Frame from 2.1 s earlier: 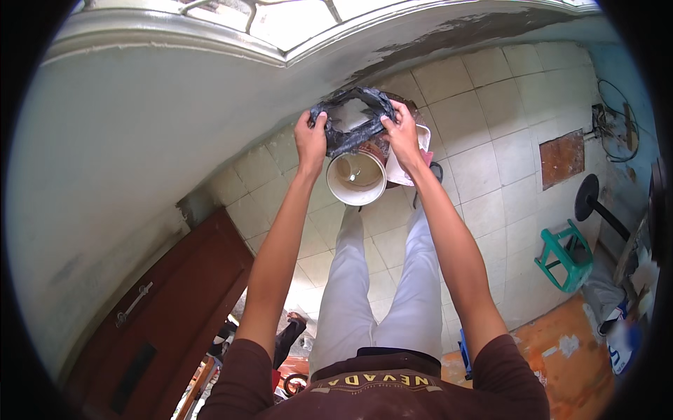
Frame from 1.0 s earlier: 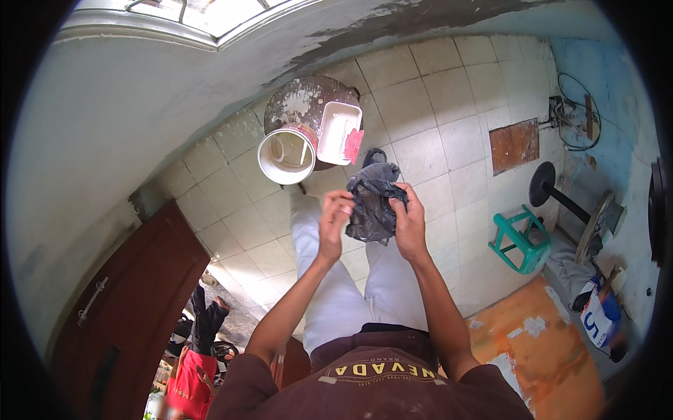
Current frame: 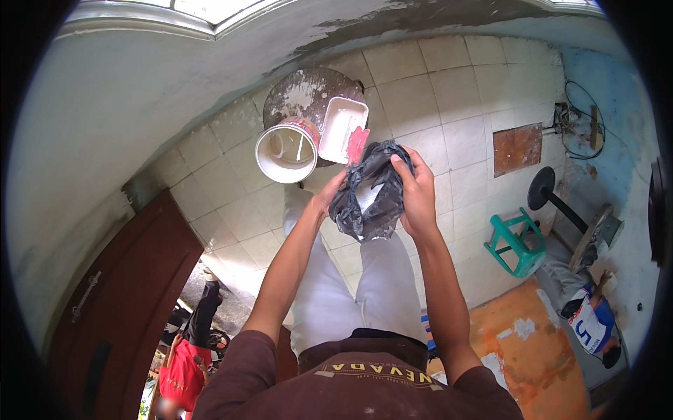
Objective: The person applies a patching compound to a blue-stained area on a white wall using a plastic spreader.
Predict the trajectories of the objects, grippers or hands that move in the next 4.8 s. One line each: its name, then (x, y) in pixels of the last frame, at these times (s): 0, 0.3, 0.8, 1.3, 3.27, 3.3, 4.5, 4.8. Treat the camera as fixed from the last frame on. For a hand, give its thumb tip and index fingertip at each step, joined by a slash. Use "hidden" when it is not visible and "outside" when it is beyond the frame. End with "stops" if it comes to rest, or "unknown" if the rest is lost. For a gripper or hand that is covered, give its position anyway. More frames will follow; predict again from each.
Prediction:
black plastic bag of powder: (370, 193) (360, 186) (354, 171) (353, 172) (343, 163) (343, 163) (344, 170) (341, 176)
left hand: (352, 165)/(372, 169) (338, 164)/(365, 168) (326, 153)/(361, 161) (327, 160)/(357, 162) (333, 158)/(352, 156) (333, 156)/(352, 155) (334, 164)/(350, 161) (331, 171)/(347, 169)
right hand: (395, 157)/(390, 148) (378, 142)/(376, 136) (352, 160)/(378, 131) (358, 166)/(372, 135) (341, 161)/(348, 137) (341, 161)/(348, 137) (344, 164)/(350, 142) (340, 173)/(345, 149)

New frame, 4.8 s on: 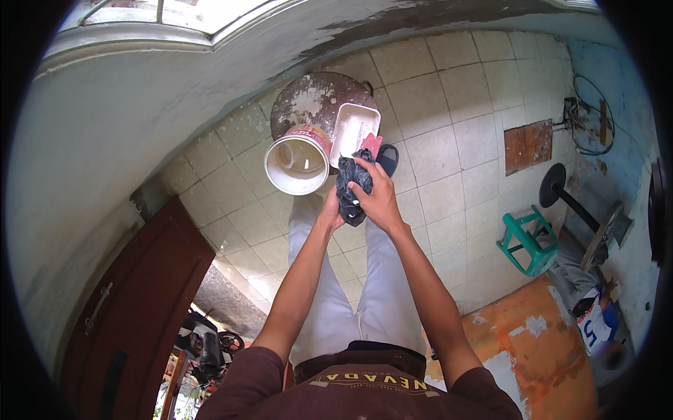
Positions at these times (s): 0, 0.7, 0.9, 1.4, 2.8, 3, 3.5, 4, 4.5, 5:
black plastic bag of powder: (354, 186) (355, 173) (358, 168) (362, 154) (354, 182) (353, 184) (353, 194) stops
left hand: (344, 179)/(359, 176) (347, 167)/(362, 164) (347, 160)/(363, 157) (348, 145)/(365, 143) (340, 174)/(357, 171) (340, 177)/(357, 174) (342, 187)/(358, 183) stops
right hand: (353, 185)/(358, 160) (358, 174)/(363, 150) (360, 171)/(366, 146) (364, 157)/(370, 132) (358, 186)/(359, 160) (357, 190)/(358, 166) (356, 198)/(357, 171) stops

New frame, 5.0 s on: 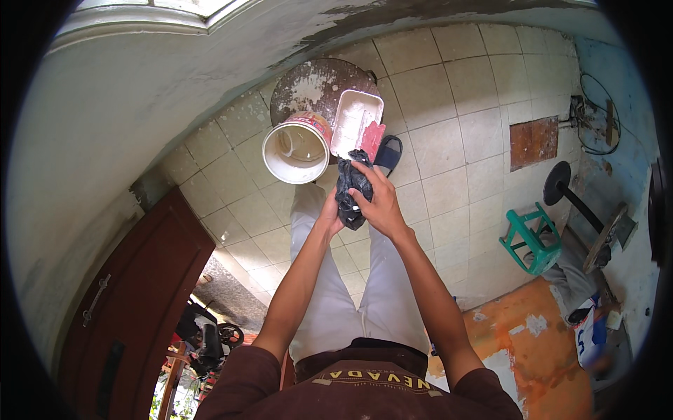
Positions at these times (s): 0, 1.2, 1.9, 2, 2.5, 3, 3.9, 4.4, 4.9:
black plastic bag of powder: (353, 187) (357, 164) (359, 164) (361, 162) (370, 156) (325, 99) (307, 102) (315, 102) (310, 98)
rectangular plastic tray: (356, 123) (356, 123) (356, 123) (356, 123) (356, 123) (356, 123) (356, 123) (363, 119) (368, 130)
left hand: (342, 181)/(357, 177) (346, 154)/(363, 150) (343, 151)/(363, 150) (342, 149)/(363, 149) (351, 128)/(374, 126) (299, 64)/(316, 60) (281, 114)/(281, 98) (286, 113)/(278, 100) (312, 162)/(298, 145)
right hand: (355, 192)/(356, 164) (360, 173)/(363, 144) (368, 179)/(366, 160) (371, 182)/(369, 167) (397, 187)/(394, 174) (348, 103)/(345, 86) (340, 109)/(342, 102) (373, 135)/(387, 129) (382, 132)/(389, 129)

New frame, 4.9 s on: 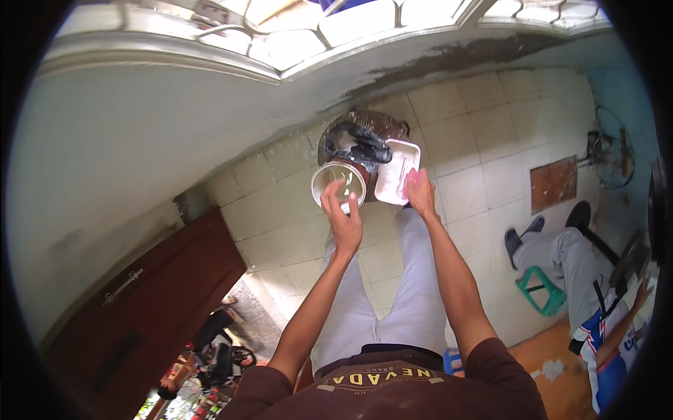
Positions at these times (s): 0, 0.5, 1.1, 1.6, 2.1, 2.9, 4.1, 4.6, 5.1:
rectangular plastic tray: (396, 172) (351, 285) (191, 331) (194, 330) (192, 331) (188, 326) (189, 326) (188, 325) (175, 323)
pink plastic spreader: (410, 183) (371, 330) (163, 381) (162, 369) (158, 366) (162, 365) (161, 357) (156, 351) (151, 357)
left hand: (353, 195)/(343, 181) (292, 262)/(334, 233) (168, 324)/(176, 305) (174, 318)/(180, 305) (175, 319)/(179, 308) (175, 317)/(176, 305) (173, 316)/(178, 303) (171, 316)/(175, 301) (158, 312)/(167, 304)
right hand: (410, 177)/(416, 175) (385, 294)/(393, 279) (188, 359)/(179, 352) (180, 348)/(179, 345) (179, 347)/(175, 342) (182, 351)/(174, 341) (181, 342)/(171, 331) (177, 334)/(170, 325) (168, 340)/(167, 335)

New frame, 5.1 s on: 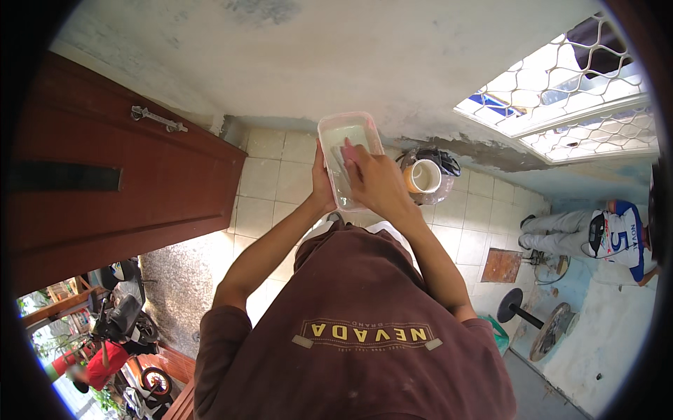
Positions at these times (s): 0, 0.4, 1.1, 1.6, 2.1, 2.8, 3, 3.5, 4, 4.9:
rectangular plastic tray: (350, 160) (345, 164) (336, 172) (350, 174) (343, 177) (348, 176) (349, 173) (346, 173) (354, 175) (363, 177)
pink plastic spreader: (348, 153) (364, 152) (345, 163) (340, 157) (353, 164) (363, 159) (341, 173) (361, 156) (375, 149) (382, 153)
left hand: (315, 141)/(358, 139) (308, 151)/(347, 137) (302, 162)/(335, 145) (315, 161)/(347, 147) (313, 164)/(348, 149) (314, 165)/(349, 149) (315, 164)/(350, 150) (316, 161)/(349, 147) (321, 158)/(358, 147) (327, 158)/(363, 149)
right hand: (354, 162)/(358, 156) (367, 164)/(370, 155) (350, 171)/(351, 159) (348, 168)/(346, 155) (360, 171)/(362, 163) (363, 173)/(366, 162) (353, 184)/(352, 168) (364, 170)/(368, 164) (378, 164)/(380, 154) (380, 170)/(380, 154)

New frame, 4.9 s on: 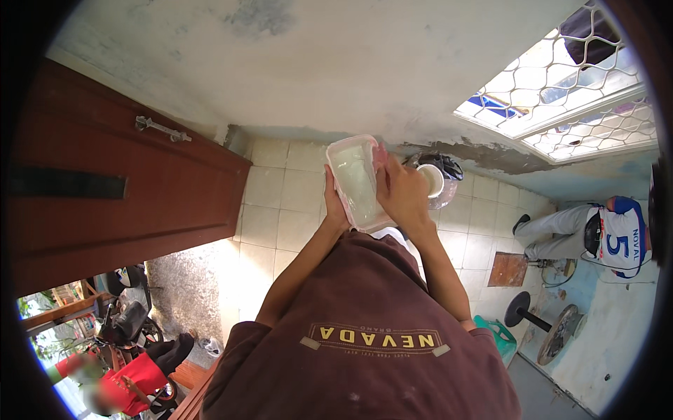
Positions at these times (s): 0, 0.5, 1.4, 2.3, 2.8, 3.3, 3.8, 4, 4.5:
pink plastic spreader: (379, 159) (368, 173) (362, 168) (361, 169) (378, 162) (363, 165) (377, 155) (358, 170) (381, 153)
right hand: (376, 176)/(377, 160) (371, 183)/(376, 178) (365, 180)/(365, 160) (368, 180)/(371, 172) (377, 176)/(383, 174) (368, 179)/(373, 165) (373, 170)/(379, 161) (367, 181)/(371, 170) (382, 169)/(386, 163)

